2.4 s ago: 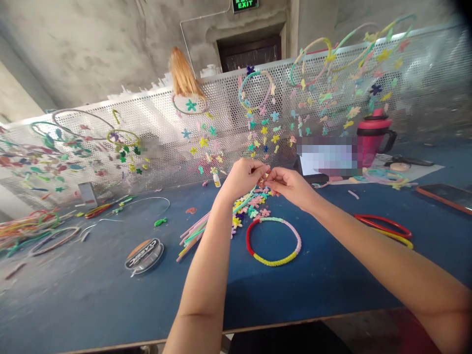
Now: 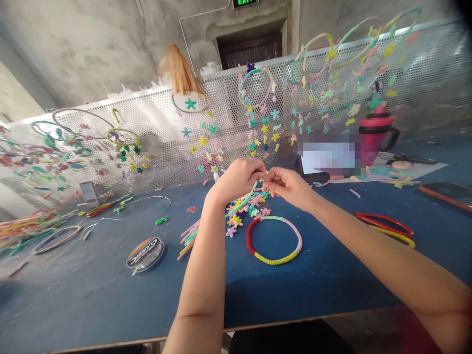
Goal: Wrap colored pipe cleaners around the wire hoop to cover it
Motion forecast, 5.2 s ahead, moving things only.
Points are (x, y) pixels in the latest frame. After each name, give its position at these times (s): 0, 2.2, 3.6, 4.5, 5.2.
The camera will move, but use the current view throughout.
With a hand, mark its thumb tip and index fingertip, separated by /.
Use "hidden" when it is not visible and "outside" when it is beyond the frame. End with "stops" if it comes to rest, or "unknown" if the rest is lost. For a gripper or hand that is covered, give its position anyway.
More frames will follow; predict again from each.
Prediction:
scissors with red and yellow handles: (381, 227) (332, 196) (321, 185) (348, 196) (382, 225)
left hand: (259, 174)/(264, 180) (257, 175)/(263, 184) (255, 173)/(263, 181) (248, 169)/(253, 176) (250, 171)/(255, 177)
right hand: (264, 185)/(268, 187) (323, 209)/(328, 194) (311, 187)/(332, 183) (346, 201)/(365, 200) (303, 239)/(304, 233)

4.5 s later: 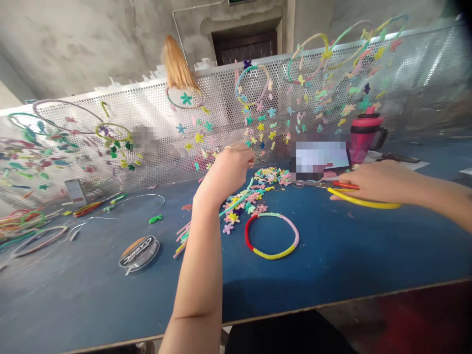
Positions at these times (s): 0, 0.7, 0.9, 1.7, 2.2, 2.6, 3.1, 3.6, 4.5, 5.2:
multicolored pipe-cleaner-wrapped hoop: (271, 235) (271, 235) (271, 235) (271, 235) (271, 235) (271, 235) (278, 242) stops
scissors with red and yellow handles: (343, 191) (376, 218) stops
left hand: (248, 163)/(253, 171) (250, 166)/(254, 173) (244, 185)/(247, 193) (198, 214)/(182, 219) (241, 235)/(255, 232) (249, 246)/(253, 248) (244, 216)/(242, 218) (247, 219)/(243, 221) (242, 215)/(239, 219) (233, 212)/(230, 214)
right hand: (340, 195)/(358, 194) (300, 232)/(301, 227) (289, 232)/(293, 234) (299, 213)/(300, 217) (300, 211)/(302, 215) (303, 209)/(304, 213) (309, 206)/(311, 209) (314, 204)/(319, 209) (310, 209)/(314, 213) (309, 210)/(313, 213)

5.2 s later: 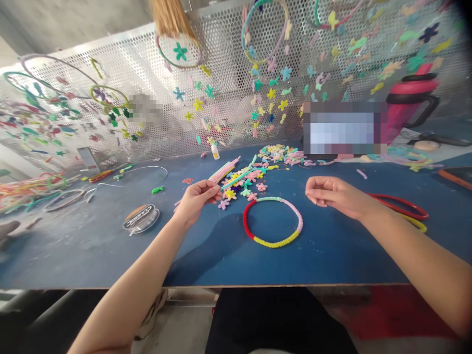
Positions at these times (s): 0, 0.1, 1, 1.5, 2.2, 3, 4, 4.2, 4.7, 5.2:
left hand: (221, 188)/(219, 190) (218, 184)/(216, 186) (204, 219)/(204, 214) (196, 190)/(202, 192) (192, 175)/(203, 174) (269, 287)/(290, 293) (295, 276)/(303, 303) (310, 305)/(309, 270) (284, 270)/(299, 283) (267, 283)/(272, 303)
right hand: (307, 193)/(312, 197) (309, 191)/(313, 195) (321, 171)/(321, 168) (317, 176)/(316, 175) (282, 197)/(280, 214) (291, 195)/(275, 213) (302, 209)/(295, 231) (296, 223)/(290, 244) (287, 245)/(276, 261) (286, 235)/(289, 240)

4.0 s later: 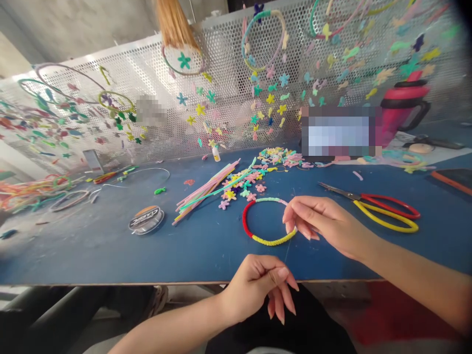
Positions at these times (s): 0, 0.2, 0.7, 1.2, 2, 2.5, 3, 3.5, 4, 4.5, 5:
left hand: (287, 265)/(294, 291) (298, 290)/(301, 261) (278, 261)/(291, 273) (262, 274)/(267, 292) (267, 240)/(266, 254) (265, 240)/(266, 249) (265, 235)/(267, 245) (268, 247)/(266, 259) (264, 212)/(266, 218) (264, 210)/(264, 214) (260, 206)/(257, 210)
right hand: (292, 205)/(286, 225) (287, 217)/(282, 236) (280, 237)/(270, 253) (281, 231)/(284, 236) (269, 226)/(276, 232) (267, 215)/(274, 226) (267, 219)/(272, 225) (269, 223)/(274, 228) (270, 225)/(268, 231) (264, 220)/(264, 226) (263, 217)/(264, 225)

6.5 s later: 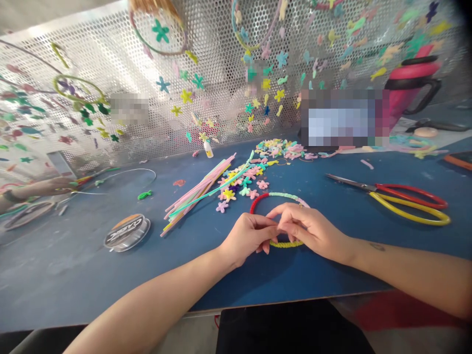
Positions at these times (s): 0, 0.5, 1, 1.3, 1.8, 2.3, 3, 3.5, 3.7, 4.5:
multicolored pipe-cleaner-wrapped hoop: (280, 219) (280, 219) (280, 219) (280, 219) (280, 219) (284, 214) stops
left hand: (284, 230)/(283, 237) (281, 232)/(282, 241) (278, 231)/(280, 235) (271, 229)/(276, 230) (276, 233)/(278, 229) (274, 233)/(284, 220) (278, 233)/(285, 224) (271, 230)/(274, 234) (272, 235)/(278, 241) (267, 253)/(273, 255)
right hand: (284, 225)/(286, 234) (283, 227)/(286, 236) (279, 222)/(284, 228) (279, 221)/(285, 231) (281, 220)/(291, 235) (286, 225)/(289, 232) (290, 228)/(295, 235) (282, 211)/(285, 224) (283, 206)/(291, 217) (292, 215)/(304, 214)

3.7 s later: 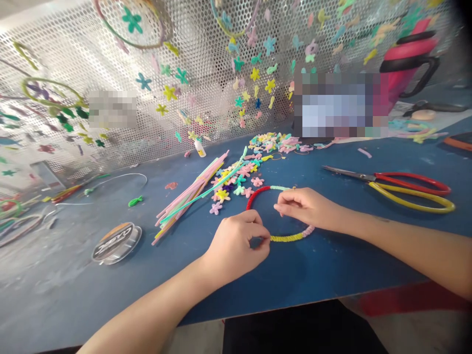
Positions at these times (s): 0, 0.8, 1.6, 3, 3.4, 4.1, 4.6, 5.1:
left hand: (265, 240)/(272, 246) (259, 262)/(267, 264) (267, 246)/(269, 247) (279, 228)/(273, 230) (279, 236)/(274, 238) (278, 230)/(275, 233) (280, 233)/(284, 234) (276, 235)/(284, 237)
right hand: (276, 207)/(286, 217) (287, 215)/(299, 213) (276, 250)/(272, 243) (278, 218)/(282, 220) (282, 222)/(298, 222) (285, 212)/(292, 221) (277, 215)/(286, 223) (276, 218)/(284, 226)

